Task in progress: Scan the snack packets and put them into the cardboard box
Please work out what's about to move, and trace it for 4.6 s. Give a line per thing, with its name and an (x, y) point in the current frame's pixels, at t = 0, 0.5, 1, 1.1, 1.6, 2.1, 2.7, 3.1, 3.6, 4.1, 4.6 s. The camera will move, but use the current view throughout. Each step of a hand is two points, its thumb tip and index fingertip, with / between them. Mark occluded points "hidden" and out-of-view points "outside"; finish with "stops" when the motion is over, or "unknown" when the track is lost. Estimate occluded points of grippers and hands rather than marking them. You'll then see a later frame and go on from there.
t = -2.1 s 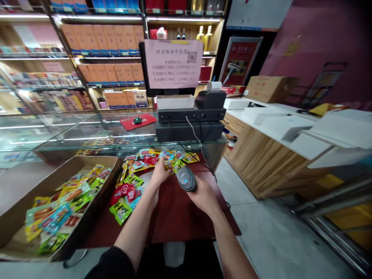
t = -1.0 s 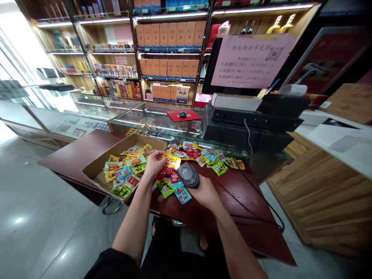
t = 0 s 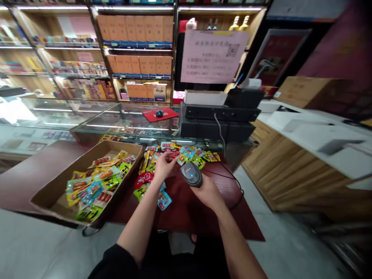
gray handheld barcode scanner: (191, 174) (221, 176) (216, 178) (209, 179) (165, 180) (165, 179) (158, 178) (147, 180) (192, 171) (210, 164) (207, 170)
green snack packet: (199, 163) (201, 162) (193, 161) (185, 167) (152, 161) (153, 163) (134, 160) hidden hidden hidden hidden
blue snack packet: hidden hidden hidden hidden hidden hidden hidden hidden hidden (187, 155) (180, 159)
left hand: (177, 159)/(174, 154) (205, 163)/(200, 158) (195, 168)/(193, 164) (188, 168)/(186, 166) (149, 160)/(146, 159) (149, 162)/(144, 161) (127, 159)/(123, 158) (95, 159)/(94, 159) (176, 150)/(172, 147) (191, 152)/(192, 148) (184, 157)/(185, 153)
right hand: (190, 182)/(189, 177) (221, 184)/(220, 175) (217, 187)/(216, 180) (211, 188)/(209, 180) (163, 192)/(163, 182) (163, 190)/(163, 183) (156, 189)/(155, 181) (147, 191)/(146, 182) (191, 179)/(190, 173) (210, 172)/(208, 167) (207, 179)/(205, 171)

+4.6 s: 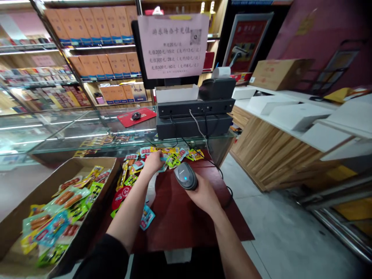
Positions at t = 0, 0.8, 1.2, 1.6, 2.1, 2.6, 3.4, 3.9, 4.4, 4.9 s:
gray handheld barcode scanner: (186, 176) (142, 199) (145, 197) (118, 199) (111, 195) (150, 179) (157, 172) (150, 169) (149, 168) (153, 165)
blue snack packet: (163, 163) (134, 174) (136, 174) (99, 173) (50, 186) (56, 191) (56, 191) (56, 191) (56, 191) hidden
green snack packet: (131, 180) (131, 180) (131, 180) (131, 180) (131, 180) (131, 180) (133, 170) (129, 165) (127, 163) hidden
left hand: (163, 163)/(164, 158) (117, 185)/(114, 182) (119, 184)/(117, 181) (62, 189)/(63, 187) (59, 192)/(63, 188) (119, 191)/(126, 181) (130, 171)/(129, 169) (126, 165)/(125, 163) (123, 165)/(122, 162) (38, 191)/(39, 190)
right hand: (186, 186)/(184, 178) (140, 214)/(140, 203) (143, 214)/(143, 201) (116, 215)/(116, 203) (111, 209)/(110, 198) (153, 188)/(149, 180) (162, 180)/(157, 176) (152, 179)/(149, 174) (151, 179)/(149, 176) (153, 176)/(150, 167)

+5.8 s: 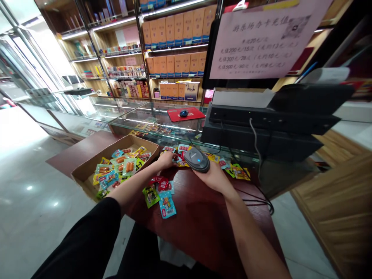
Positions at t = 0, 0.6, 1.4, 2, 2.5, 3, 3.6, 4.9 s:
gray handheld barcode scanner: (196, 160) (191, 163) (188, 168) (181, 175) (182, 174) (184, 172) (209, 162) (182, 174)
blue snack packet: (175, 157) (171, 153) (171, 160) (162, 167) (160, 167) hidden hidden hidden
long yellow snack packet: (172, 169) (172, 169) (172, 169) (172, 169) (172, 169) (172, 169) (172, 169) (151, 164)
left hand: (178, 166)/(178, 159) (168, 152)/(167, 150) (168, 159)/(165, 156) (159, 167)/(155, 164) (157, 165)/(153, 162) (109, 145)/(108, 145) (174, 166)/(172, 161) (147, 162)/(146, 158)
right hand: (195, 170)/(193, 160) (191, 173)/(188, 165) (190, 178)/(187, 173) (185, 185)/(179, 179) (185, 185)/(179, 177) (186, 182)/(181, 174) (207, 173)/(204, 162) (185, 185)/(181, 177)

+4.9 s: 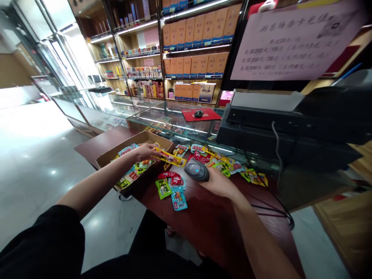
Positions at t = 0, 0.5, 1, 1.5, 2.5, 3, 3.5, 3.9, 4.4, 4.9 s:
gray handheld barcode scanner: (196, 170) (194, 172) (194, 171) (193, 172) (240, 158) (261, 164) (236, 164) (201, 170) (194, 172) (195, 172)
long yellow snack packet: (170, 157) (168, 158) (166, 158) (132, 141) hidden hidden hidden hidden hidden hidden
long yellow snack packet: (216, 156) (216, 156) (216, 156) (216, 156) (215, 150) (220, 154) (210, 152) (176, 155) (166, 160) (166, 158)
left hand: (163, 156)/(162, 152) (159, 156)/(159, 153) (158, 155)/(158, 152) (125, 135)/(127, 136) (207, 149)/(203, 150) (212, 148)/(209, 151) (202, 150)/(200, 148) (165, 154)/(163, 150) (154, 159)/(155, 153) (155, 158)/(156, 153)
right hand: (199, 181)/(195, 173) (198, 183)/(193, 176) (198, 183)/(193, 174) (195, 182)/(191, 174) (235, 168)/(234, 159) (255, 174)/(254, 166) (233, 175)/(231, 165) (202, 180)/(200, 174) (197, 182)/(193, 176) (197, 181)/(193, 176)

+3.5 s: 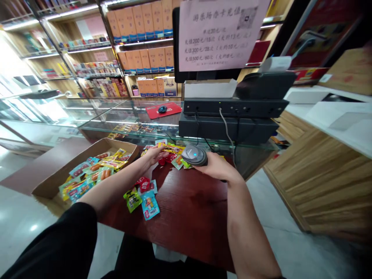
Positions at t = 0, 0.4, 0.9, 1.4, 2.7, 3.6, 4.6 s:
gray handheld barcode scanner: (194, 155) (164, 170) (157, 174) (158, 174) (165, 186) (164, 161) (162, 163)
long yellow snack packet: (172, 148) (132, 161) (120, 170) (121, 168) hidden hidden hidden
red snack packet: (142, 183) (142, 183) (142, 183) (142, 183) (148, 181) (151, 153) (149, 155)
left hand: (167, 146)/(165, 145) (123, 162)/(122, 158) (110, 171)/(112, 164) (111, 170)/(112, 163) (135, 181)/(138, 177) (140, 154)/(138, 153) (138, 156)/(137, 155)
right hand: (193, 167)/(191, 157) (166, 180)/(163, 174) (161, 184)/(156, 179) (160, 183)/(156, 179) (163, 198)/(164, 187) (165, 171)/(164, 165) (164, 172)/(162, 166)

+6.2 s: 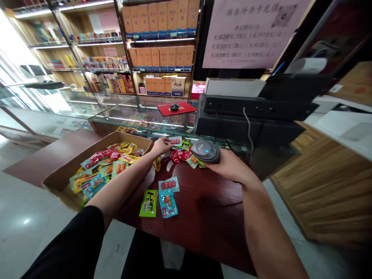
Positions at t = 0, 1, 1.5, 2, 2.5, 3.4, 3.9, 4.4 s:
gray handheld barcode scanner: (205, 151) (183, 160) (170, 168) (170, 168) (170, 168) (185, 162) (187, 162) hidden
blue snack packet: (167, 145) (157, 151) (148, 162) (148, 162) (132, 148) hidden hidden hidden
left hand: (176, 146)/(171, 143) (156, 154)/(156, 153) (146, 163)/(146, 159) (145, 164)/(146, 160) (130, 150)/(129, 148) (156, 157)/(155, 158) (159, 163)/(160, 160) (157, 172)/(157, 168)
right hand: (204, 164)/(202, 153) (183, 171)/(179, 162) (171, 180)/(169, 172) (172, 180)/(169, 173) (171, 180)/(168, 173) (185, 173)/(182, 163) (189, 172)/(188, 166) unknown

